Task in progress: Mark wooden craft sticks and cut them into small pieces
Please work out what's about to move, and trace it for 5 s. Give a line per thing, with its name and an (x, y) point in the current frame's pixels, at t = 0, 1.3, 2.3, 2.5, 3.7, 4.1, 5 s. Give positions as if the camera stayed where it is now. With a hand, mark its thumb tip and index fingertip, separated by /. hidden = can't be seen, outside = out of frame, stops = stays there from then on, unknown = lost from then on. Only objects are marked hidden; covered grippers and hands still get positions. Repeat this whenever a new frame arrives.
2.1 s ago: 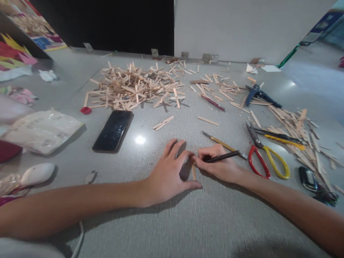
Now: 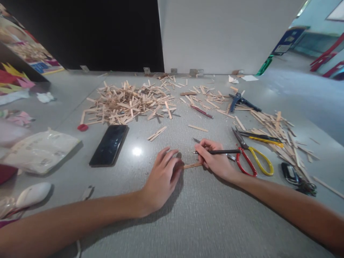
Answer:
black pen: (218, 152) (207, 178) (224, 152) (218, 174) (238, 134) (219, 158) (210, 163)
wooden craft stick: (192, 166) (186, 166) (190, 162) (190, 163) hidden (216, 120) (216, 120)
wooden craft stick: (198, 128) (198, 128) (187, 150) (183, 149) (188, 172) (193, 169) (183, 167)
left hand: (177, 166)/(182, 167) (172, 172)/(182, 169) (177, 165)/(178, 145) (174, 164)/(177, 148) (175, 178)/(188, 169) (175, 178)/(187, 168) (181, 180)/(186, 174)
right hand: (191, 144)/(200, 155) (194, 160)/(197, 165) (197, 156)/(201, 162) (201, 160)/(204, 167) (212, 126)/(212, 132) (192, 154)/(195, 160) (183, 165)/(197, 174)

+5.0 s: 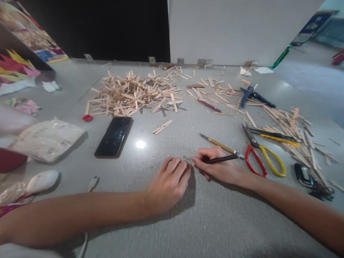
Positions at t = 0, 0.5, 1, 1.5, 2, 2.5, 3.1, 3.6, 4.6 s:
black pen: (217, 160) (217, 157) (217, 157) (217, 157) (216, 157) (216, 157) (223, 145) (223, 151) (224, 143)
wooden craft stick: (188, 163) (189, 165) (188, 165) (188, 165) (188, 165) (188, 165) (193, 170) (191, 166) (191, 167)
left hand: (186, 176)/(191, 170) (192, 192)/(194, 177) (191, 191)/(193, 176) (192, 192)/(194, 176) (191, 192)/(194, 176) (192, 192)/(194, 176) (190, 182)/(196, 173) (195, 177)/(189, 148) (163, 149)/(163, 117)
right hand: (188, 161)/(203, 170) (186, 159)/(201, 169) (187, 158)/(201, 168) (187, 158)/(201, 169) (186, 158)/(201, 170) (187, 159)/(202, 170) (195, 146)/(206, 154) (191, 152)/(203, 156) (200, 139)/(209, 151)

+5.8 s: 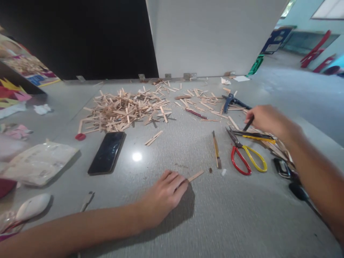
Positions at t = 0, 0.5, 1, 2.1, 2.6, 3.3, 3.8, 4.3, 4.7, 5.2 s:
black pen: (249, 124) (253, 123) (258, 121) (211, 142) (208, 157) (207, 159) (204, 159) stops
wooden craft stick: (194, 177) (183, 153) (181, 153) stops
left hand: (181, 189)/(189, 187) (181, 175)/(179, 158) (178, 176)/(181, 162) (181, 181)/(184, 186) (185, 188)/(190, 164) (193, 191)/(186, 163) (195, 194)/(180, 154) (193, 196)/(184, 161) stops

